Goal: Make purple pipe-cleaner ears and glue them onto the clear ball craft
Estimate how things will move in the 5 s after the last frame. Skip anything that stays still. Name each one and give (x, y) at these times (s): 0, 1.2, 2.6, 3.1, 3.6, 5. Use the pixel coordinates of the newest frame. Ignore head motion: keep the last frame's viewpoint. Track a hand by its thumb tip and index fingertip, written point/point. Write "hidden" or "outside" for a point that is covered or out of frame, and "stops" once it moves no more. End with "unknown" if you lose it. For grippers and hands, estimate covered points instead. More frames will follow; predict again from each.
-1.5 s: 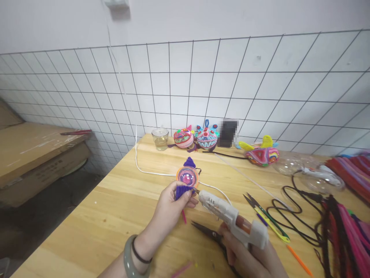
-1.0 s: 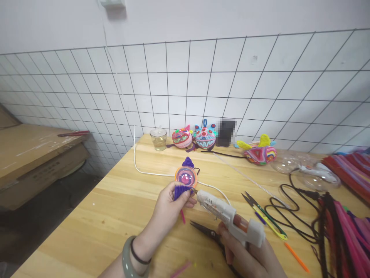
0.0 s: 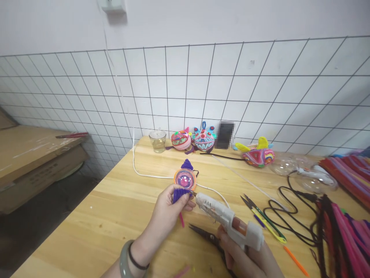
purple pipe-cleaner ear: (181, 194) (184, 196) (204, 215) (205, 215) (206, 216) (210, 222)
white hot glue gun: (227, 218) (239, 200) (238, 207) stops
left hand: (193, 194)/(188, 193) (195, 197)/(194, 199) (214, 215)/(211, 223) (215, 217)/(211, 224) (213, 214)/(212, 224) (211, 217)/(209, 218)
right hand: (221, 230)/(223, 242) (236, 212)/(234, 213) (211, 222)/(210, 237) (213, 219)/(214, 237) (214, 220)/(215, 234) (218, 223)/(221, 235)

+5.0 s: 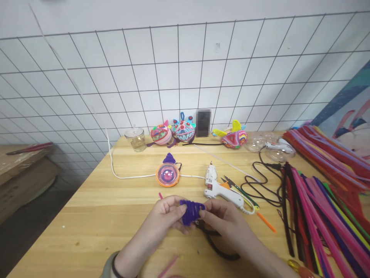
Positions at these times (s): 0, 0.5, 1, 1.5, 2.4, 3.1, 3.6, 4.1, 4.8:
purple pipe-cleaner ear: (191, 211) (190, 210) (187, 204) (194, 211) (195, 214) stops
left hand: (190, 207)/(191, 207) (190, 206)/(189, 205) (188, 202)/(186, 201) (195, 210)/(191, 209) (200, 218)/(192, 216) stops

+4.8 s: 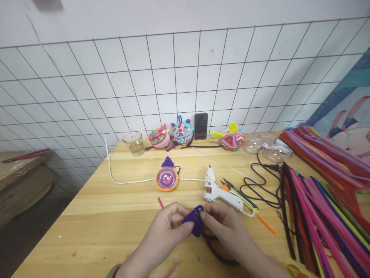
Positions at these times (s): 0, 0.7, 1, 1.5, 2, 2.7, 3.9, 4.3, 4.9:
left hand: (198, 225)/(191, 221) (194, 217)/(189, 217) (196, 218)/(190, 218) (198, 221)/(195, 214) (198, 222)/(196, 214) (197, 225)/(196, 216) (197, 225)/(196, 217) (197, 225)/(196, 216) (195, 218)/(192, 216)
right hand: (197, 211)/(200, 224) (200, 208)/(199, 220) (196, 210)/(195, 221) (197, 212)/(197, 225) (195, 213)/(196, 224) (196, 216)/(193, 227) (196, 217)/(193, 229) (195, 217)/(193, 230) (193, 213)/(192, 220)

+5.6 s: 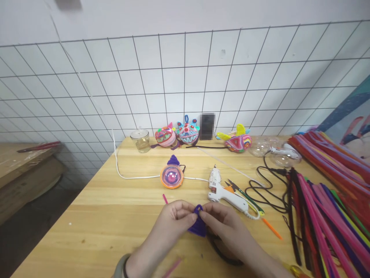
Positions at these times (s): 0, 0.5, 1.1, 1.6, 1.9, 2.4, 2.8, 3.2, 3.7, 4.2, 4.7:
purple pipe-cleaner ear: (198, 223) (198, 225) (194, 219) (189, 209) (191, 209) (182, 197) (170, 187) (164, 183) (179, 197) stops
black scissors: (212, 240) (212, 240) (212, 240) (212, 240) (212, 240) (212, 240) (208, 230) (205, 219) stops
left hand: (203, 216)/(199, 213) (204, 216)/(199, 217) (197, 211)/(194, 211) (188, 201)/(186, 201) (190, 202)/(188, 203) (179, 194)/(175, 190) (165, 186)/(162, 182) (160, 184)/(156, 179) (175, 195)/(173, 188) stops
right hand: (198, 212)/(198, 221) (198, 213)/(199, 223) (201, 208)/(201, 220) (194, 218)/(194, 218) (198, 215)/(199, 221) (209, 222)/(206, 217) unknown

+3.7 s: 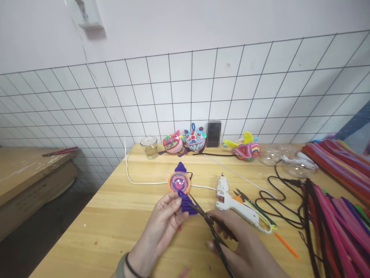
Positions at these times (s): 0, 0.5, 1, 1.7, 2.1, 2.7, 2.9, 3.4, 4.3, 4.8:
purple pipe-cleaner ear: (187, 204) (188, 204) (187, 202) (192, 204) (194, 207) (192, 205) (188, 201) (189, 204) (208, 234) (209, 233)
black scissors: (210, 224) (211, 226) (212, 227) (212, 226) (213, 225) (216, 230) (220, 221) (208, 243) (212, 255) (212, 255)
left hand: (183, 201)/(181, 194) (185, 202)/(181, 195) (185, 201)/(179, 194) (188, 202)/(183, 197) (190, 204)/(186, 199) (190, 203)/(185, 198) (184, 200)/(180, 196) (187, 200)/(185, 200) (211, 226)/(210, 225) (203, 216)/(210, 225)
right hand: (209, 241)/(204, 221) (207, 245)/(201, 228) (207, 240)/(196, 230) (207, 235)/(196, 222) (208, 237)/(205, 233) (211, 232)/(204, 234) (211, 223)/(208, 227) (220, 262)/(206, 257) (211, 222)/(209, 234) (210, 219)/(212, 232)

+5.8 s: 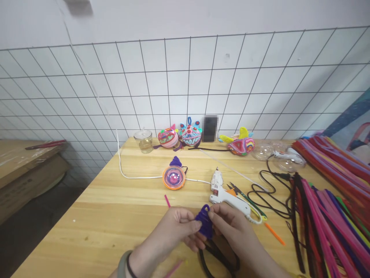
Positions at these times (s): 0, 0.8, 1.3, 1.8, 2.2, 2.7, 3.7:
purple pipe-cleaner ear: (205, 222) (203, 220) (202, 220) (204, 224) (203, 224) (203, 229) (173, 189)
left hand: (207, 222)/(201, 232) (205, 217)/(207, 229) (202, 214)/(205, 227) (207, 219)/(204, 231) (206, 218)/(204, 228) (209, 222)/(201, 233) (174, 190)/(170, 189)
right hand: (206, 211)/(209, 224) (208, 206)/(212, 225) (209, 204)/(211, 223) (204, 209)/(208, 225) (203, 210)/(205, 226) (202, 212)/(204, 227) (205, 214)/(206, 228)

